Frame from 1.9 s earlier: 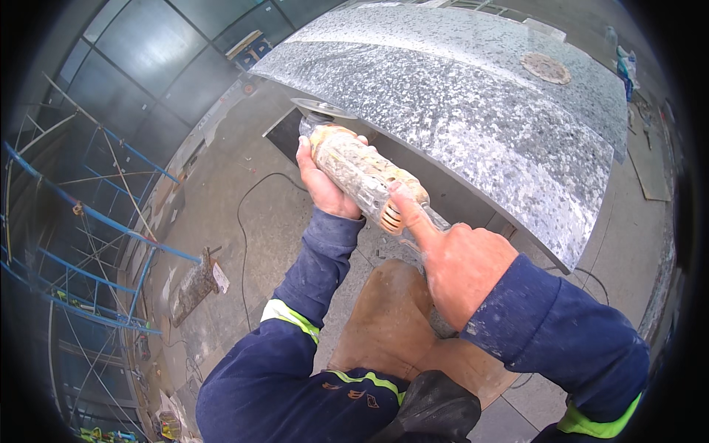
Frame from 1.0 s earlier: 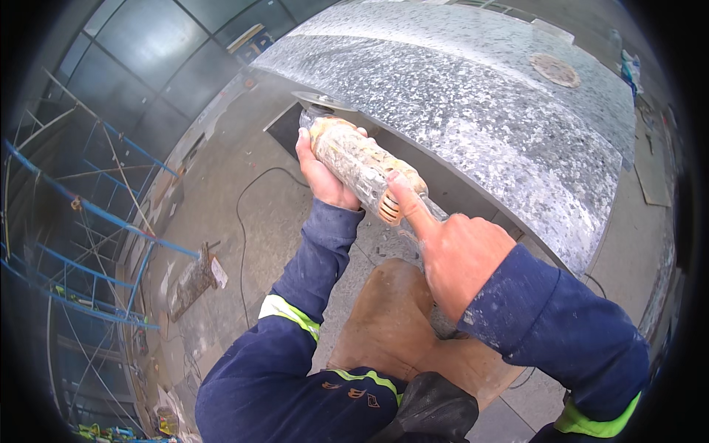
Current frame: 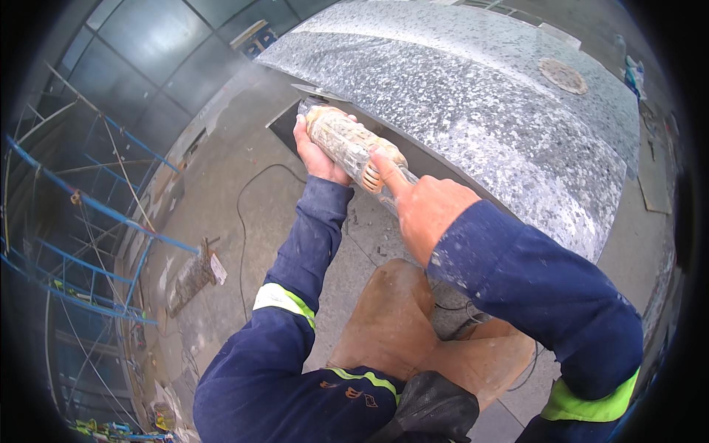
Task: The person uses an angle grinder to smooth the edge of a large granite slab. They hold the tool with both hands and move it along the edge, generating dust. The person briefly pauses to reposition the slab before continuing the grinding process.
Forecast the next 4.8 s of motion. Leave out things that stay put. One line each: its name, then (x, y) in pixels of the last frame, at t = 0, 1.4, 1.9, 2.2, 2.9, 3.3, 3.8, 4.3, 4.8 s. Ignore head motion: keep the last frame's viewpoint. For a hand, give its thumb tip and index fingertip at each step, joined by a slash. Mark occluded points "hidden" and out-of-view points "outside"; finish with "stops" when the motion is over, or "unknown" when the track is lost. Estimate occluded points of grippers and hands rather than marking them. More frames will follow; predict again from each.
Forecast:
dusty angle grinder: (350, 144) (375, 171) (359, 155) (352, 149) (367, 166) (376, 174) (394, 189) (372, 178) (360, 159)
left hand: (295, 119)/(334, 112) (308, 133)/(357, 126) (299, 125)/(341, 117) (298, 120)/(333, 114) (298, 133)/(345, 125) (302, 138)/(352, 129) (315, 145)/(369, 139) (298, 140)/(347, 132) (298, 127)/(342, 121)
right hand: (416, 218)/(384, 149) (452, 270)/(421, 184) (436, 241)/(401, 164) (422, 229)/(390, 159) (443, 259)/(414, 181) (453, 278)/(427, 190) (481, 307)/(450, 217) (454, 277)/(424, 192) (434, 246)/(405, 170)

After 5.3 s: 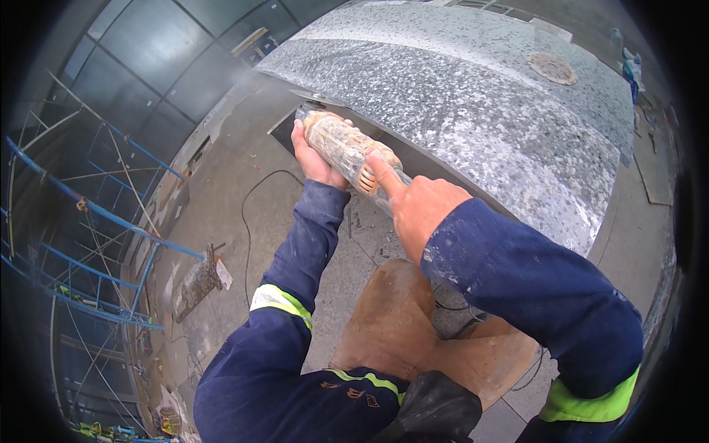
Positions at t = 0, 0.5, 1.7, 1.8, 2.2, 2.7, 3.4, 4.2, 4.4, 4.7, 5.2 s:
dusty angle grinder: (347, 147) (356, 156) (394, 192) (392, 191) (378, 173) (356, 156) (360, 159) (391, 195) (384, 188) (373, 172) (354, 153)
left hand: (293, 123)/(331, 116) (298, 128)/(340, 121) (317, 150)/(371, 143) (317, 150)/(370, 143) (312, 137)/(359, 131) (297, 130)/(335, 120) (299, 130)/(339, 122) (317, 152)/(371, 146) (312, 149)/(365, 141) unknown
right hand: (411, 220)/(380, 151) (430, 238)/(396, 166) (483, 307)/(449, 217) (484, 305)/(447, 216) (456, 272)/(426, 185) (428, 236)/(395, 162) (434, 244)/(399, 167) (483, 310)/(445, 224) (472, 298)/(436, 210) (449, 268)/(419, 185) (422, 231)/(389, 160)

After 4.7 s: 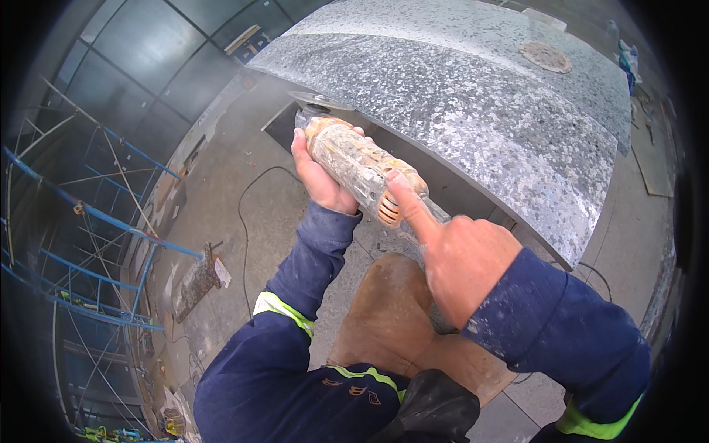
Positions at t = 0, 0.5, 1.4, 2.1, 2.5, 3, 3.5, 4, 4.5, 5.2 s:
dusty angle grinder: (359, 165) (341, 147) (366, 170) (378, 188) (392, 199) (375, 178) (352, 154) (342, 143) (370, 168) (368, 174)
right hand: (441, 262)/(406, 176) (412, 224)/(376, 152) (455, 273)/(414, 181) (480, 302)/(437, 210) (489, 316)/(452, 229) (462, 286)/(426, 191) (430, 236)/(394, 159) (412, 213)/(376, 145) (457, 267)/(422, 180) (452, 275)/(415, 185)

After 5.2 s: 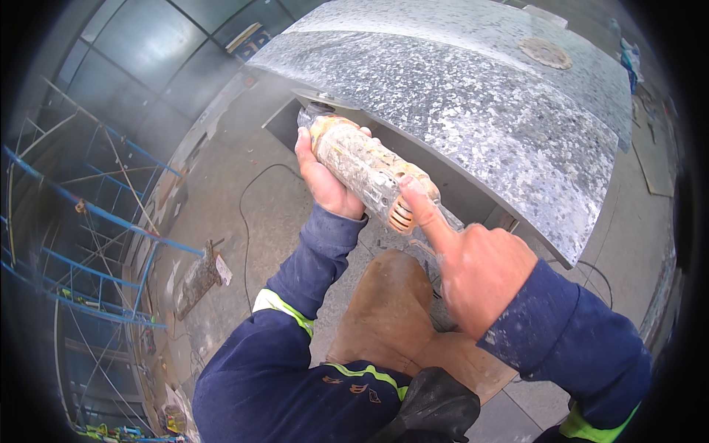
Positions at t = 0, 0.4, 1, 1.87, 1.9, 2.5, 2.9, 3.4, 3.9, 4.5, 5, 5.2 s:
dusty angle grinder: (367, 169) (349, 150) (353, 156) (373, 177) (371, 175) (351, 151) (352, 151) (377, 176) (387, 188) (396, 199) (369, 170) (365, 162)
left hand: (294, 134)/(344, 126) (290, 124)/(332, 114) (288, 128)/(330, 117) (300, 140)/(352, 131) (302, 138)/(353, 130) (290, 125)/(332, 116) (291, 124)/(335, 115) (306, 138)/(354, 129) (310, 147)/(364, 137) (314, 153)/(373, 144) (299, 136)/(348, 127) (297, 130)/(343, 121)
right hand: (450, 271)/(413, 180) (426, 233)/(390, 157) (438, 246)/(397, 164) (465, 285)/(423, 191) (465, 282)/(424, 189) (430, 233)/(391, 157) (431, 235)/(393, 156) (467, 281)/(426, 185) (483, 302)/(444, 212) (495, 317)/(458, 230) (461, 271)/(423, 183) (449, 255)/(414, 170)

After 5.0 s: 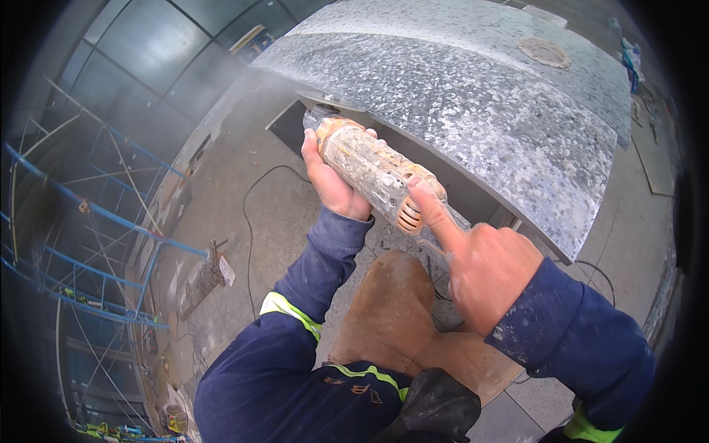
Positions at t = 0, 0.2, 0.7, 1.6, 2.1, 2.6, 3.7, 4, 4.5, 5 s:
dusty angle grinder: (373, 168) (370, 160) (354, 147) (384, 177) (374, 166) (362, 155) (387, 178) (377, 166) (360, 149) (381, 167)
left hand: (304, 135)/(353, 126) (303, 129)/(348, 120) (298, 121)/(337, 112) (310, 140)/(358, 130) (306, 132)/(354, 125) (300, 126)/(342, 118) (312, 139)/(364, 132) (308, 131)/(356, 123) (302, 122)/(341, 114) (310, 132)/(356, 125)
right hand: (463, 269)/(426, 181) (451, 254)/(417, 168) (432, 226)/(393, 150) (482, 290)/(441, 197) (454, 262)/(423, 179) (440, 246)/(408, 166) (474, 290)/(438, 198) (459, 262)/(426, 176) (435, 234)/(401, 155) (468, 272)/(432, 183)

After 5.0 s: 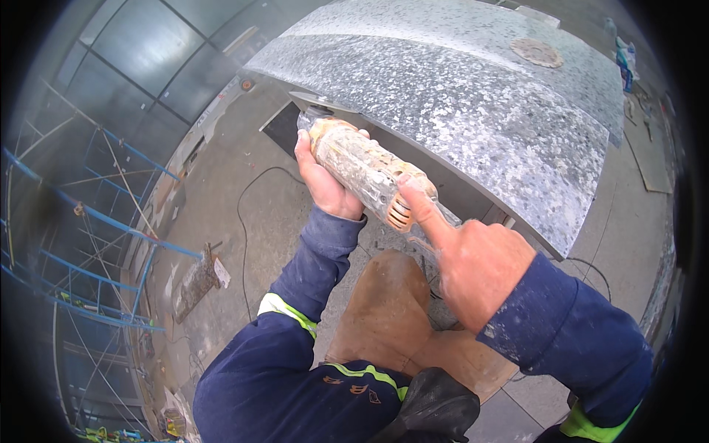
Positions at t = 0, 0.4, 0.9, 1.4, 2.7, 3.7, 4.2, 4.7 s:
dusty angle grinder: (366, 168) (377, 187) (388, 202) (378, 184) (369, 173) (396, 203) (387, 195) (371, 179)
left hand: (295, 136)/(340, 127) (300, 148)/(354, 139) (307, 159)/(367, 148) (302, 146)/(355, 137) (296, 139)/(341, 129) (308, 162)/(367, 151) (306, 157)/(362, 146) (297, 144)/(349, 135)
right hand: (455, 267)/(416, 181) (479, 298)/(437, 209) (493, 324)/(455, 235) (476, 294)/(436, 205) (464, 270)/(425, 181) (496, 322)/(460, 235) (483, 306)/(447, 220) (461, 278)/(427, 189)

